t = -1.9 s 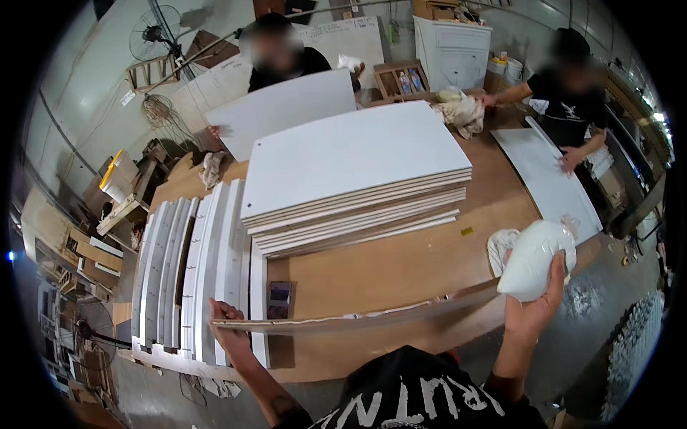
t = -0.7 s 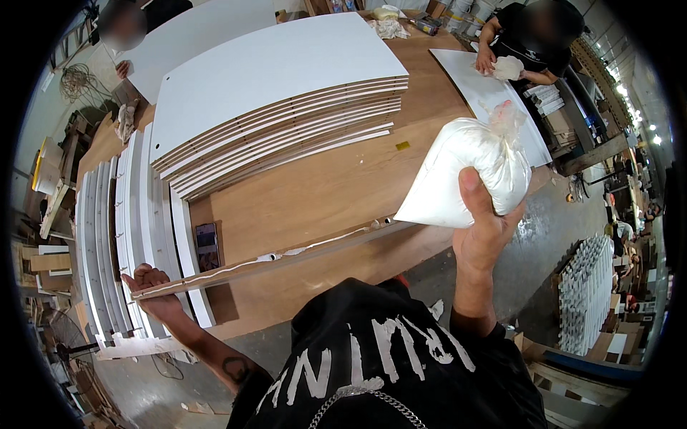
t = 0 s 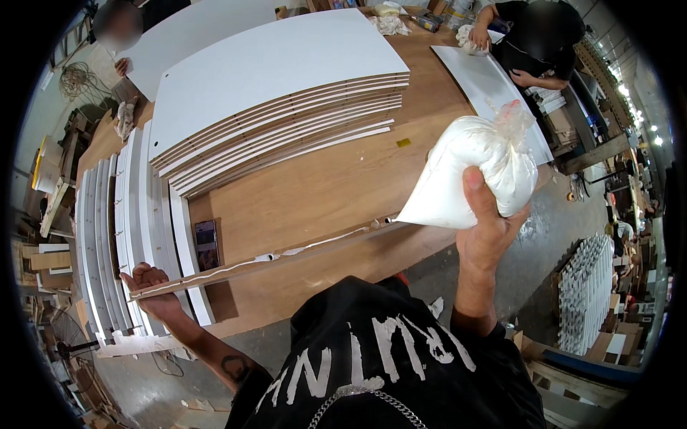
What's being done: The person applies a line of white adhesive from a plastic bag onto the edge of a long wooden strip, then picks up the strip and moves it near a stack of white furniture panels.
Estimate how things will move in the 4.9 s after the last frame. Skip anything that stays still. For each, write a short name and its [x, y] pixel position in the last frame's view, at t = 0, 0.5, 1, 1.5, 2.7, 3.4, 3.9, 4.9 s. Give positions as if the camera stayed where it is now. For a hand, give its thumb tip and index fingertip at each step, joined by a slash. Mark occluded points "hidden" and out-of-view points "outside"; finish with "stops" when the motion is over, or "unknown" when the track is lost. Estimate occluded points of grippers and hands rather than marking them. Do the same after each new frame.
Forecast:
plastic bag of white glue: [473, 173] [486, 171] [509, 171] [529, 169] [562, 169] [576, 171] stops
white panel with bare wooden edge: [301, 255] [301, 256] [302, 257] [299, 256] [336, 242] [344, 238] [350, 233] [353, 228]
right hand: [468, 173]/[498, 144] [485, 169]/[508, 143] [508, 168]/[529, 148] [531, 166]/[548, 150] [563, 165]/[577, 158] [578, 167]/[588, 165] [580, 169]/[594, 167] [583, 168]/[594, 168]

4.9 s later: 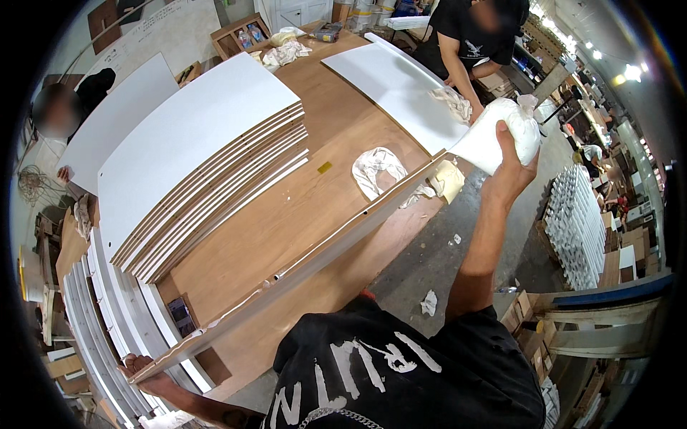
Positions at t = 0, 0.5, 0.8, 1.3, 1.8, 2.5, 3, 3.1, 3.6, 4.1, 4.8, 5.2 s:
plastic bag of white glue: [498, 135] [502, 138] [506, 140] [417, 164] [410, 157] [410, 157] [410, 157] [410, 157] [410, 157] hidden hidden hidden
white panel with bare wooden edge: [303, 266] [300, 268] [298, 265] [283, 271] [293, 278] [267, 293] [242, 305] [234, 312] [216, 336] [203, 339] [198, 348] [198, 348]
left hand: [120, 367]/[129, 360] [120, 368]/[129, 361] [116, 368]/[127, 357] [119, 372]/[126, 355] [116, 372]/[125, 355] [121, 368]/[133, 351] [121, 358]/[137, 346] [124, 358]/[139, 344] [131, 354]/[143, 349] [134, 351]/[142, 347] [134, 348]/[152, 343] [147, 377]/[158, 347]
right hand: [502, 126]/[518, 119] [509, 128]/[522, 124] [525, 144]/[506, 129] [428, 165]/[417, 162] [422, 181]/[425, 175] [423, 183]/[435, 163] [277, 322]/[290, 285] [269, 331]/[280, 295] [330, 294]/[330, 276] [352, 296]/[350, 276] outside/[208, 425] [238, 415]/[244, 411]

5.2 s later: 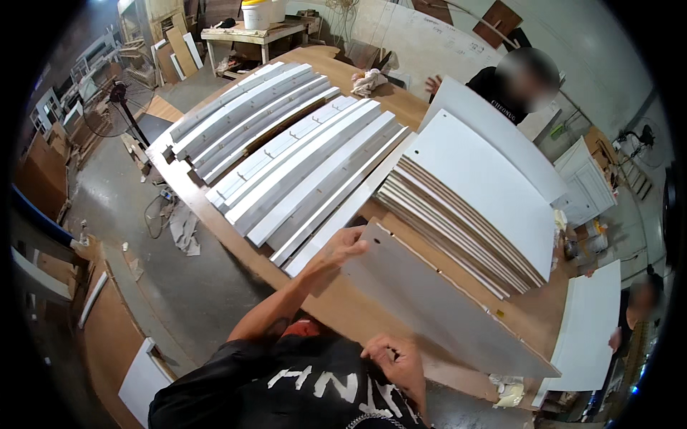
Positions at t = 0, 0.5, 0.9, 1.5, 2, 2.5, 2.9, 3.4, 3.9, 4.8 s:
white panel with bare wooden edge: [442, 304] [439, 305] [438, 303] [437, 307] [440, 311] [441, 312] [432, 310] [444, 296] [445, 325] [449, 312]
long white rail with dowels: [317, 172] [317, 172] [317, 172] [317, 172] [317, 164] [305, 148] [282, 75] outside hidden [586, 389]
left hand: [367, 239]/[380, 239] [381, 267]/[373, 266] [379, 273]/[375, 273] [354, 287]/[363, 289] [343, 298]/[355, 301] [362, 283]/[377, 284] [358, 281]/[374, 282] [366, 270]/[385, 264] [382, 280]/[380, 277] [325, 210]/[319, 196]
right hand: [370, 348]/[370, 351] [300, 287]/[303, 289] [224, 189]/[227, 192] [321, 161]/[339, 157] [301, 165]/[319, 174] [296, 155]/[320, 141] [264, 93]/[275, 80] outside unknown

